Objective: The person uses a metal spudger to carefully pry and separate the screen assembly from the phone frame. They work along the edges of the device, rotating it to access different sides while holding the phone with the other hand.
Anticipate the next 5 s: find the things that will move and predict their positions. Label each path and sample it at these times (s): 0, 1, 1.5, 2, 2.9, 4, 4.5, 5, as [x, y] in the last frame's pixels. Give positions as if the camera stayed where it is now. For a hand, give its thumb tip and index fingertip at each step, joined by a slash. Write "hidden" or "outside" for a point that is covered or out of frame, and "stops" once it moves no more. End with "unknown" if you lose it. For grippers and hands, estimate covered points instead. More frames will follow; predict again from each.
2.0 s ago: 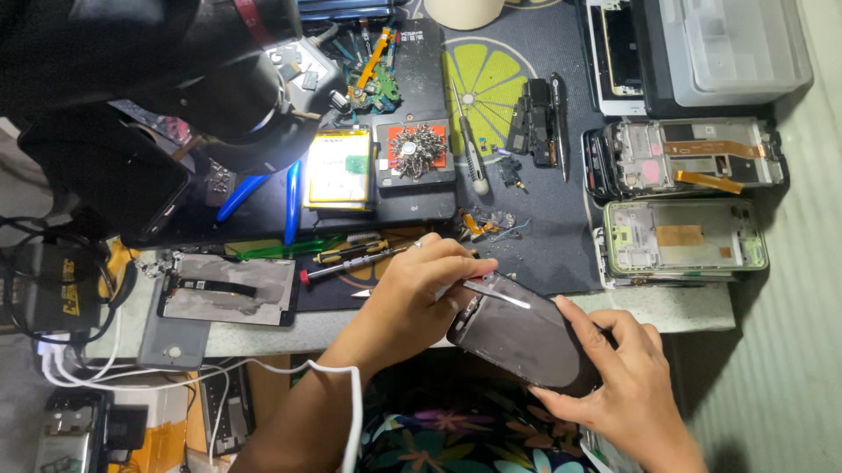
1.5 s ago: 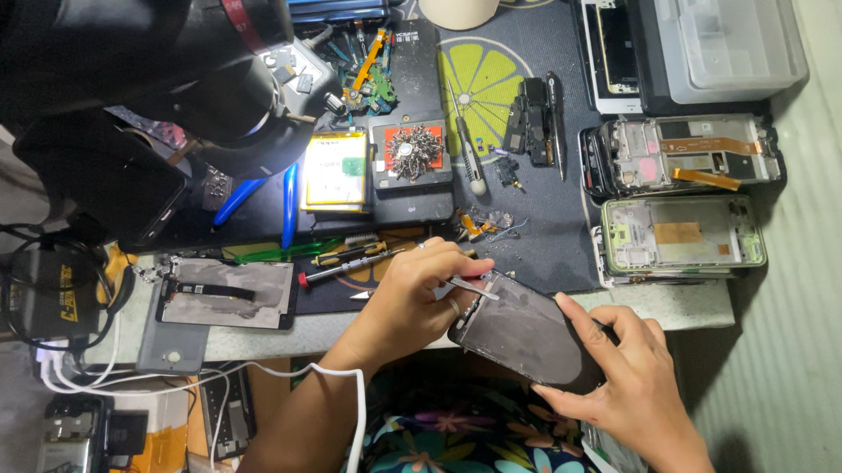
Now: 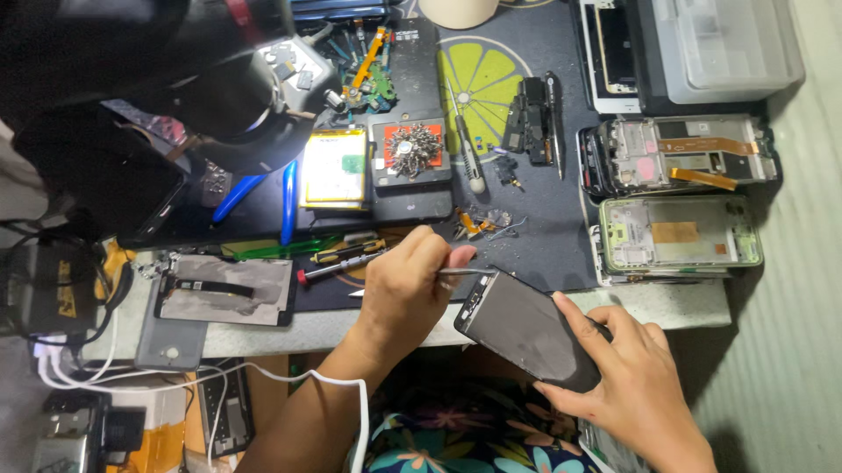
dark phone frame with grey panel: [529, 331] [512, 320] stops
thin metal spudger: [450, 271] [394, 331] [416, 343] [422, 342] [435, 342] stops
left hand: [471, 252]/[442, 260] [431, 302]/[432, 290] [444, 307]/[444, 302] [452, 310]/[449, 305] [452, 309]/[455, 297] [450, 312]/[460, 295] [447, 317]/[459, 299] [449, 306]/[459, 293]
right hand: [543, 387]/[558, 295] [524, 379]/[533, 283] [520, 376]/[529, 279] stops

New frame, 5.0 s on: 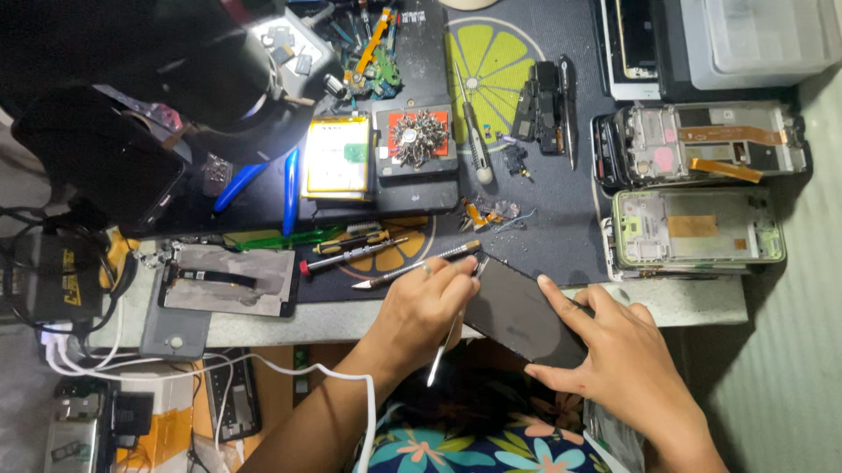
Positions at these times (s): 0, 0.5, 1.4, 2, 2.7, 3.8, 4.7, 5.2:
dark phone frame with grey panel: [524, 311] [522, 312] [530, 324] [542, 324] [549, 333] [540, 323] stops
thin metal spudger: [446, 339] [430, 337] [450, 326] [454, 338] [464, 340] [481, 327] [407, 318] [435, 341]
left hand: [459, 299]/[470, 285] [460, 300]/[457, 296] [477, 282]/[472, 254] [482, 272]/[489, 260] [488, 282]/[479, 277] [483, 280]/[478, 276] [461, 282]/[451, 270] [468, 307]/[470, 304]
right hand: [530, 376]/[538, 275] [532, 374]/[541, 275] [543, 376]/[554, 289] [556, 377]/[569, 290] [569, 388]/[572, 296] [564, 380]/[557, 282] [560, 384]/[551, 284] [557, 384]/[550, 283]

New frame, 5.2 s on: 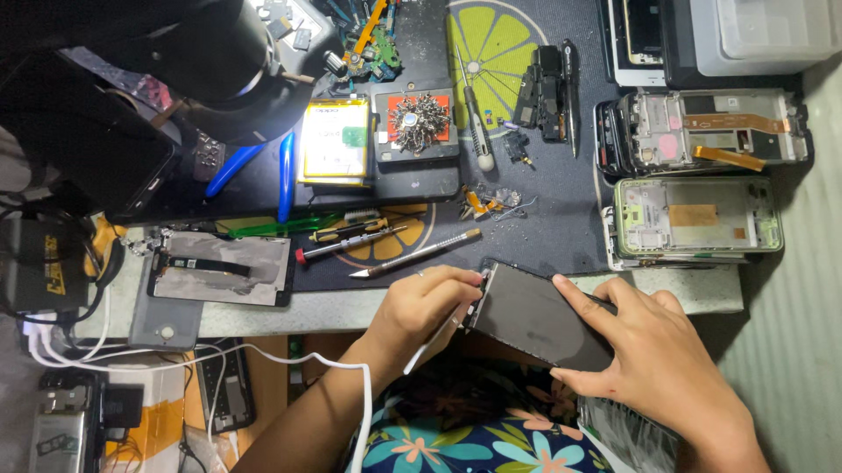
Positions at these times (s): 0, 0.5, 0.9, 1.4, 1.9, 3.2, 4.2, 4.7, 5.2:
thin metal spudger: [435, 334] [441, 338] [433, 320] [441, 334] [432, 326] [436, 328] [431, 312] [435, 329] [425, 305]
left hand: [470, 299]/[472, 296] [473, 301]/[469, 300] [473, 289]/[470, 286] [473, 296]/[467, 296] [467, 296]/[469, 295] [480, 289]/[464, 291] [489, 285]/[471, 286] [481, 289]/[464, 295] [479, 281]/[463, 278]

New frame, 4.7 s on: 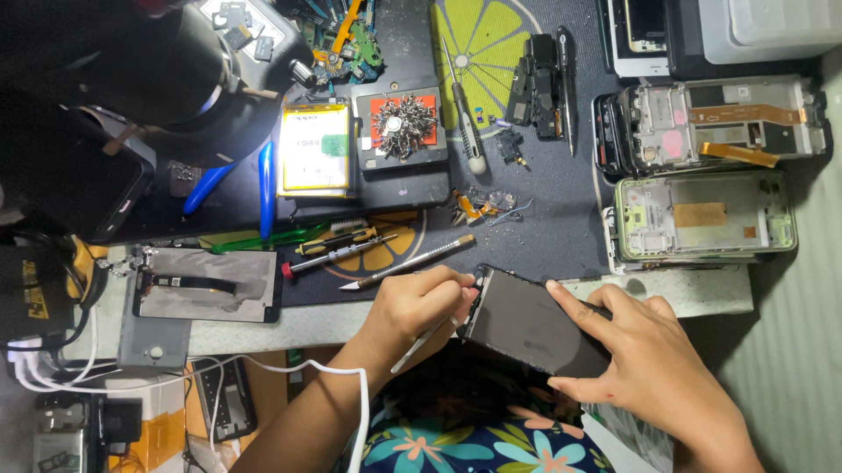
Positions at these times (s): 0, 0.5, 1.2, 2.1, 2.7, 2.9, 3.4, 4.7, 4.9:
dark phone frame with grey panel: [533, 322] [530, 319] [530, 322] [531, 320] [533, 324] [532, 321] [533, 326] [547, 316] [569, 274]
thin metal spudger: [426, 336] [415, 312] [431, 302] [422, 311] [440, 325] [429, 317] [430, 320] [447, 285] [421, 272]
left hand: [473, 294]/[455, 301] [470, 287]/[453, 284] [479, 283]/[463, 280] [474, 285]/[456, 285] [481, 285]/[467, 292] [480, 289]/[462, 291] [475, 289]/[455, 294] [478, 287]/[469, 268] [465, 262]/[466, 256]
right hand: [558, 386]/[546, 281] [554, 382]/[544, 279] [555, 384]/[544, 280] [557, 384]/[548, 281] [552, 387]/[545, 281] [558, 383]/[547, 281] [550, 389]/[543, 283] [583, 364]/[558, 272] [621, 328]/[651, 248]

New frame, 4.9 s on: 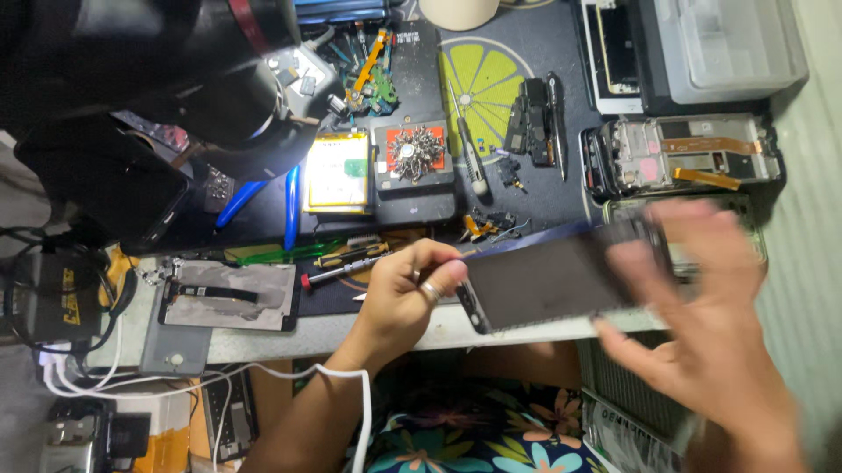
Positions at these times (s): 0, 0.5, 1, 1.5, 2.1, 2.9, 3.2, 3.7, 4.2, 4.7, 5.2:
dark phone frame with grey panel: [558, 276] [572, 191] [575, 151] [565, 153] [559, 155] [562, 150] [580, 146] [584, 145] [576, 145] [564, 148] [572, 145]
thin metal spudger: [424, 276] [430, 246] [494, 213] [485, 210] [503, 221] [507, 229] [505, 213] [514, 234] [518, 240] stops
left hand: [464, 266]/[464, 262] [486, 245]/[492, 233] [494, 223]/[483, 212] [487, 222]/[475, 212] [485, 224]/[482, 214] [489, 232]/[482, 208] [489, 213]/[485, 201] [482, 214]/[505, 195] [488, 218]/[515, 192] [490, 223]/[521, 195] [497, 224]/[525, 210]
right hand: [606, 322]/[626, 242] [604, 210]/[518, 190] [619, 182]/[519, 161] [602, 196]/[508, 170] [596, 183]/[515, 166] [599, 181]/[520, 166] [621, 177]/[531, 159] [616, 186]/[531, 160] [605, 184]/[525, 162] [596, 189]/[526, 160] [613, 178]/[527, 156]

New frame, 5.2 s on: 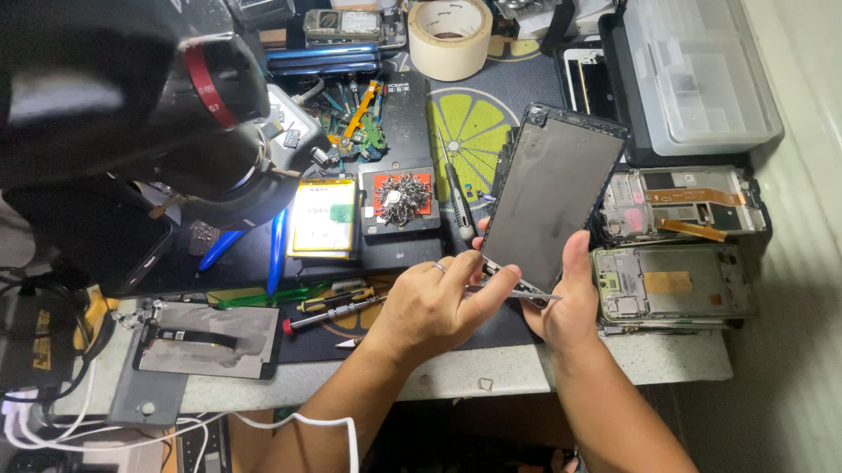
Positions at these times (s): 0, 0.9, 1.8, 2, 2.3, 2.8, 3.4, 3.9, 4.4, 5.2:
dark phone frame with grey panel: [553, 201] [566, 208] [565, 208] [561, 205] [561, 209] [551, 206] [550, 205] [556, 204] [572, 243] [536, 338]
thin metal spudger: [510, 293] [458, 276] [490, 271] [496, 273] [499, 270] [458, 257] [462, 261] [457, 273] [444, 299] [427, 372]
left hand: [484, 277]/[510, 263] [466, 259]/[466, 244] [468, 273]/[474, 262] [474, 281]/[472, 264] [480, 269]/[474, 261] [451, 257]/[445, 249] [459, 258]/[457, 246] [452, 253]/[458, 235] [455, 264]/[430, 284] [466, 355]/[467, 344]
right hand: [594, 232]/[511, 211] [616, 229]/[522, 210] [598, 253]/[510, 222] [597, 247]/[510, 218] [597, 231]/[510, 221] [615, 215]/[517, 208] [609, 211]/[513, 204] [606, 216]/[518, 202] [583, 273]/[552, 255] [536, 367]/[530, 356]

